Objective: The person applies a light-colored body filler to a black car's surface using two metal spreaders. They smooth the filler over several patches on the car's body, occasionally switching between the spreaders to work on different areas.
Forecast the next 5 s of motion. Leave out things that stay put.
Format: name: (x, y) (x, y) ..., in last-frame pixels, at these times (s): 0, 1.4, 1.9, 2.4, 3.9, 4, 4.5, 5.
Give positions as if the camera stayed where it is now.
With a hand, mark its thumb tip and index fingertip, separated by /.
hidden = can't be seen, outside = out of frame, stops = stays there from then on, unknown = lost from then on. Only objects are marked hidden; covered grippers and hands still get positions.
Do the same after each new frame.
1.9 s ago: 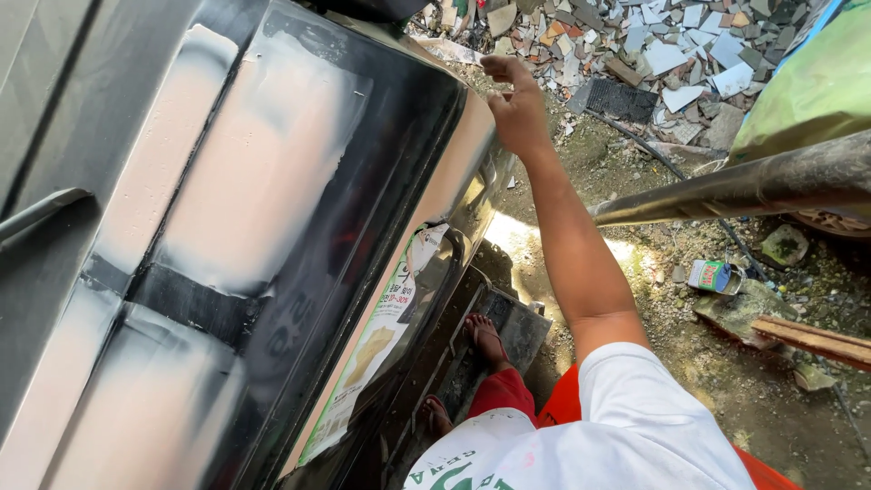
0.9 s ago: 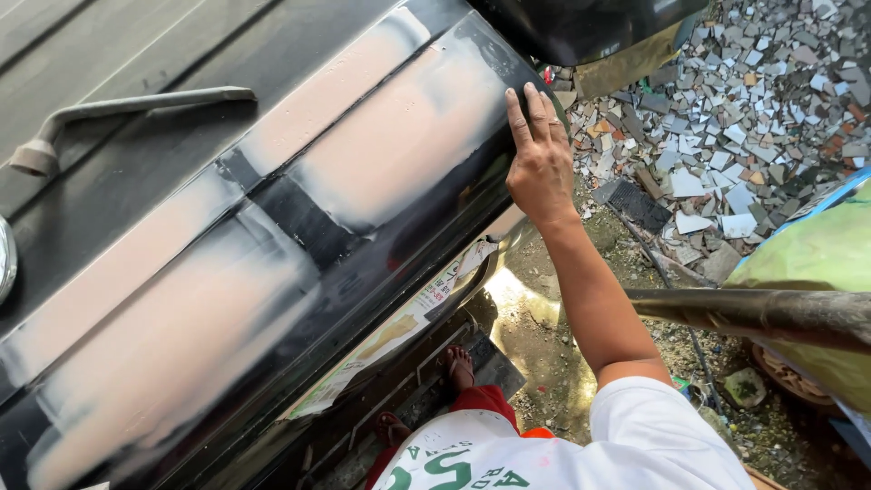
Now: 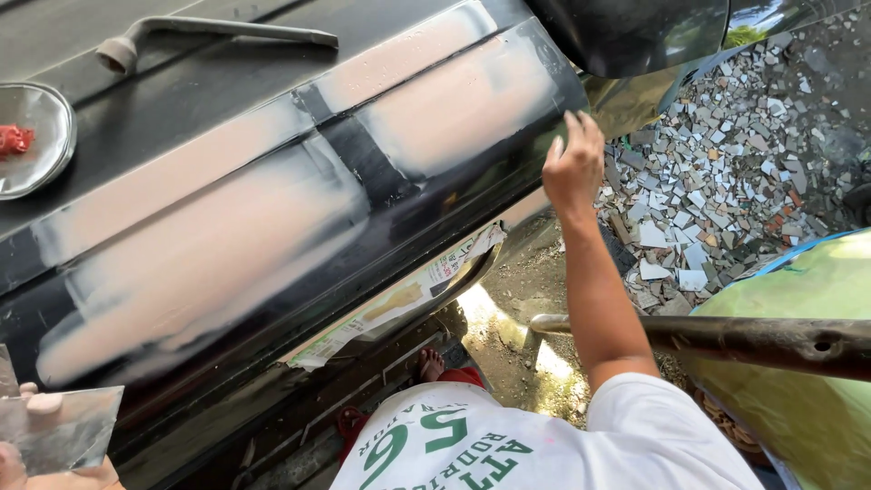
metal spreader with filler blob: (61, 429) (356, 344) (459, 330) (473, 371) (450, 318) (452, 318) (467, 343) (503, 350)
plain metal spreader: (7, 372) (356, 265) (488, 256) (542, 274) (510, 339) (512, 332) (566, 298) (552, 286)
left hand: outside/(23, 391) (335, 333)/(323, 321) (454, 299)/(455, 298) (472, 352)/(496, 345) (451, 311)/(455, 292) (453, 312)/(457, 291) (466, 315)/(472, 308) (505, 315)/(503, 315)
right hand: (555, 142)/(566, 111) (520, 277)/(527, 300) (527, 363)/(495, 350) (586, 292)/(558, 269) (520, 372)/(499, 355) (518, 363)/(499, 345) (584, 288)/(579, 261) (558, 267)/(532, 224)

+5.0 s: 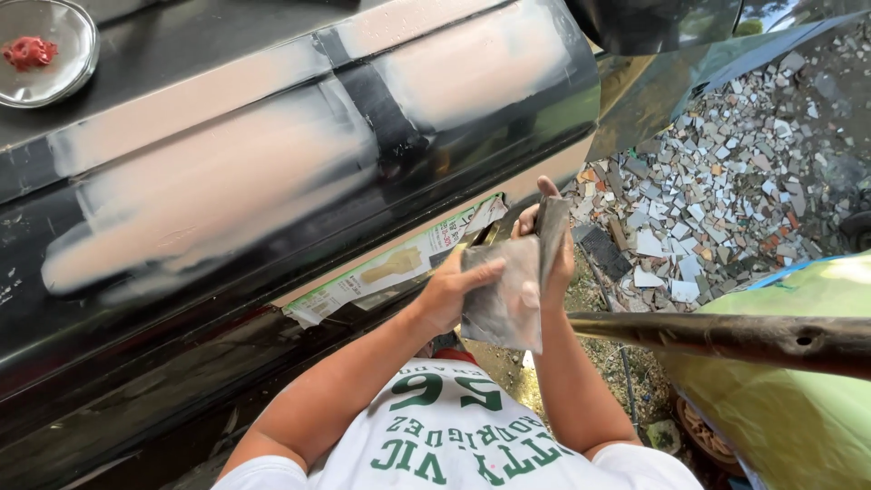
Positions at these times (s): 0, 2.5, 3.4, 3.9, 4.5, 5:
metal spreader with filler blob: (501, 294) (205, 377) (349, 246) (214, 341) (220, 344) (227, 335)
plain metal spreader: (553, 242) outside (491, 150) outside (519, 5) (524, 2)
left hand: (506, 259)/(504, 261) (173, 394)/(196, 385) (315, 232)/(307, 218) (169, 341)/(187, 318) (174, 340)/(178, 321) (181, 335)/(181, 316)
right hand: (561, 222)/(539, 181) outside (494, 166)/(464, 148) outside (549, 11)/outside (552, 12)/outside

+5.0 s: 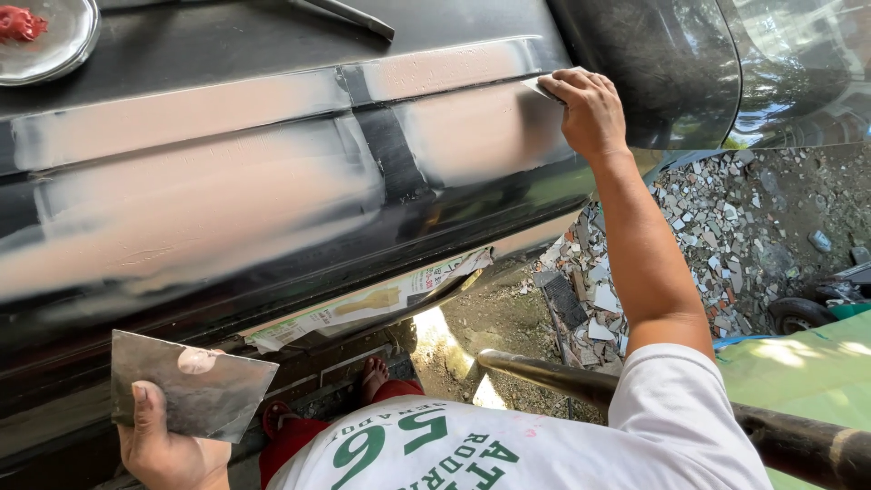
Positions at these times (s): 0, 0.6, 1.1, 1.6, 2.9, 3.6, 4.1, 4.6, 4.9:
metal spreader with filler blob: (191, 387) (191, 384) (238, 355) (306, 335) (262, 363) (236, 394) (238, 400) (360, 355) (339, 347)
plain metal spreader: (548, 87) (545, 88) (553, 101) (531, 142) (664, 83) (608, 70) (585, 32) (458, 292) (437, 347)
left hand: (139, 388)/(139, 358) (143, 386)/(138, 362) (195, 356)/(197, 333) (267, 327)/(275, 302) (219, 358)/(223, 331) (189, 394)/(192, 363) (193, 400)/(197, 370) (337, 329)/(349, 318) (307, 378)/(296, 314)
right hand: (573, 102)/(541, 80) (568, 101)/(536, 80) (564, 116)/(538, 99) (543, 159)/(528, 143) (668, 92)/(678, 82) (616, 79)/(609, 73) (595, 47)/(591, 23) (478, 294)/(480, 277) (462, 342)/(458, 334)

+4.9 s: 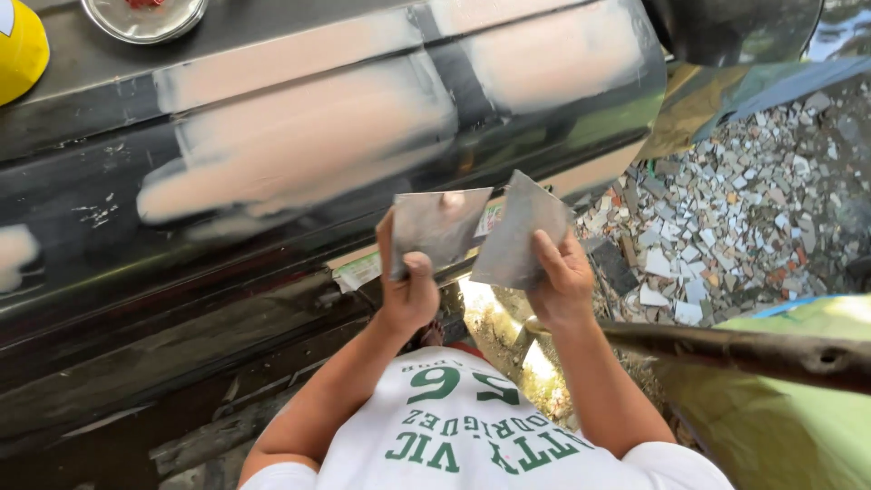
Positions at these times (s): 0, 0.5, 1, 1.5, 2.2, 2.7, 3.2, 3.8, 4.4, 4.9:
metal spreader with filler blob: (435, 231) (410, 313) (395, 348) (440, 374) (474, 365) (497, 349) (473, 360) (495, 328) (480, 353) (574, 426)
plain metal spreader: (520, 234) (464, 292) (440, 375) (499, 351) (530, 389) (544, 360) (538, 403) (522, 374) (583, 372) (637, 370)
left hand: (412, 256)/(396, 206) (435, 313)/(440, 283) (385, 333)/(395, 323) (467, 408)/(456, 352) (495, 357)/(504, 342) (508, 392)/(520, 331) (474, 332)/(486, 319) (496, 346)/(520, 321) (490, 362)/(498, 330) (566, 441)/(588, 454)
right hand: (543, 228)/(539, 221) (464, 276)/(473, 277) (432, 378)/(423, 349) (517, 350)/(515, 341) (518, 398)/(517, 360) (568, 359)/(560, 344) (529, 416)/(525, 402) (527, 383)/(516, 355) (691, 358)/(692, 333) (658, 391)/(640, 320)

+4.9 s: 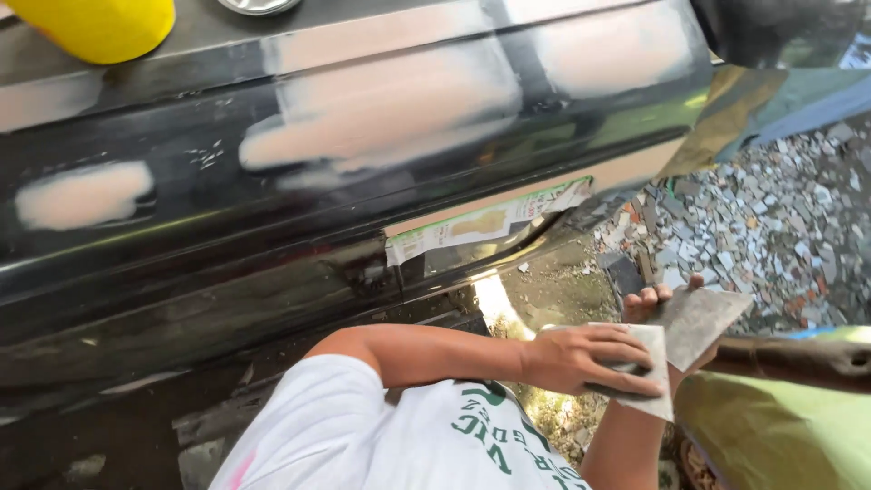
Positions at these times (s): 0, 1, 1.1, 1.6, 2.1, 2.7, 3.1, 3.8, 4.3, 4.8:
metal spreader with filler blob: (637, 370) (616, 279) (659, 288) (710, 308) (734, 254) (720, 254) (717, 279) (695, 286) (666, 281) (676, 301)
plain metal spreader: (697, 324) (665, 326) (660, 329) (708, 359) (635, 356) (643, 349) (647, 361) (690, 342) (715, 312) (747, 325)
left hand: (627, 388)/(653, 391) (631, 255)/(644, 222) (670, 285)/(682, 242) (718, 330)/(749, 276) (718, 271)/(770, 221) (713, 281)/(760, 208) (704, 299)/(759, 241) (691, 300)/(738, 245) (659, 297)/(702, 243) (662, 313)/(715, 258)
right hand: (718, 341)/(700, 278) (643, 329)/(691, 291) (646, 309)/(650, 293) (701, 355)/(710, 317) (615, 336)/(642, 315) (623, 319)/(641, 306) (637, 332)/(670, 309) (667, 327)/(686, 309) (675, 300)/(719, 289) (694, 300)/(722, 293)

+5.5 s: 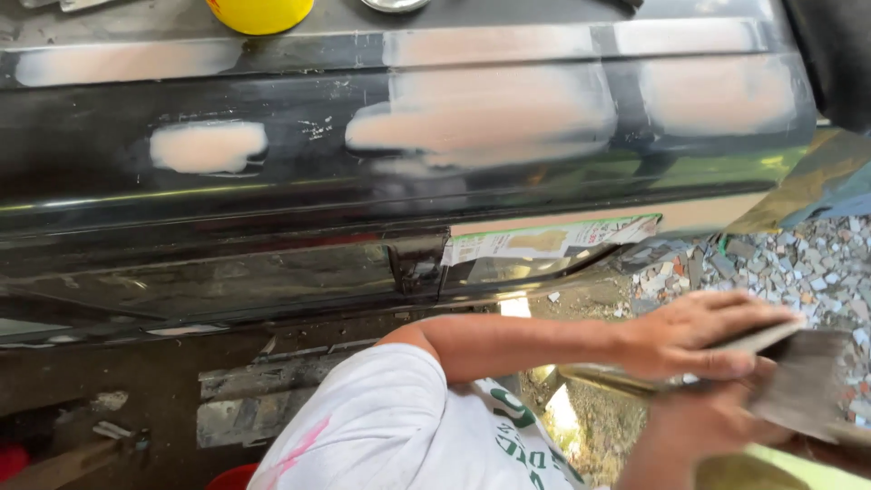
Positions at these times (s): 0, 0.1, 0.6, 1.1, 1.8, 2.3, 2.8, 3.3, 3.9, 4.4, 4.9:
metal spreader with filler blob: (751, 340) (770, 303) (668, 230) (694, 235) (710, 268) (700, 255) (691, 258) (672, 245) (670, 238) (641, 224) (648, 242)
plain metal spreader: (803, 382) (682, 387) (660, 338) (628, 331) (648, 327) (707, 303) (711, 295) (651, 290) (671, 260) (607, 284) (596, 296)
left hand: (742, 355)/(799, 307) (757, 328)/(813, 285) (648, 174)/(712, 175) (657, 175)/(753, 181) (658, 225)/(784, 248) (662, 275)/(738, 222) (662, 280)/(712, 237) (664, 257)/(702, 211) (647, 246)/(688, 217) (603, 221)/(699, 192) (606, 249)/(709, 216)
right hand: (749, 361)/(767, 357) (680, 351)/(697, 351) (655, 332)/(670, 315) (632, 334)/(636, 302) (645, 308)/(664, 282) (675, 290)/(699, 261) (683, 282)/(708, 261) (647, 277)/(668, 248) (651, 266)/(677, 234) (596, 273)/(614, 245) (607, 277)/(597, 262)

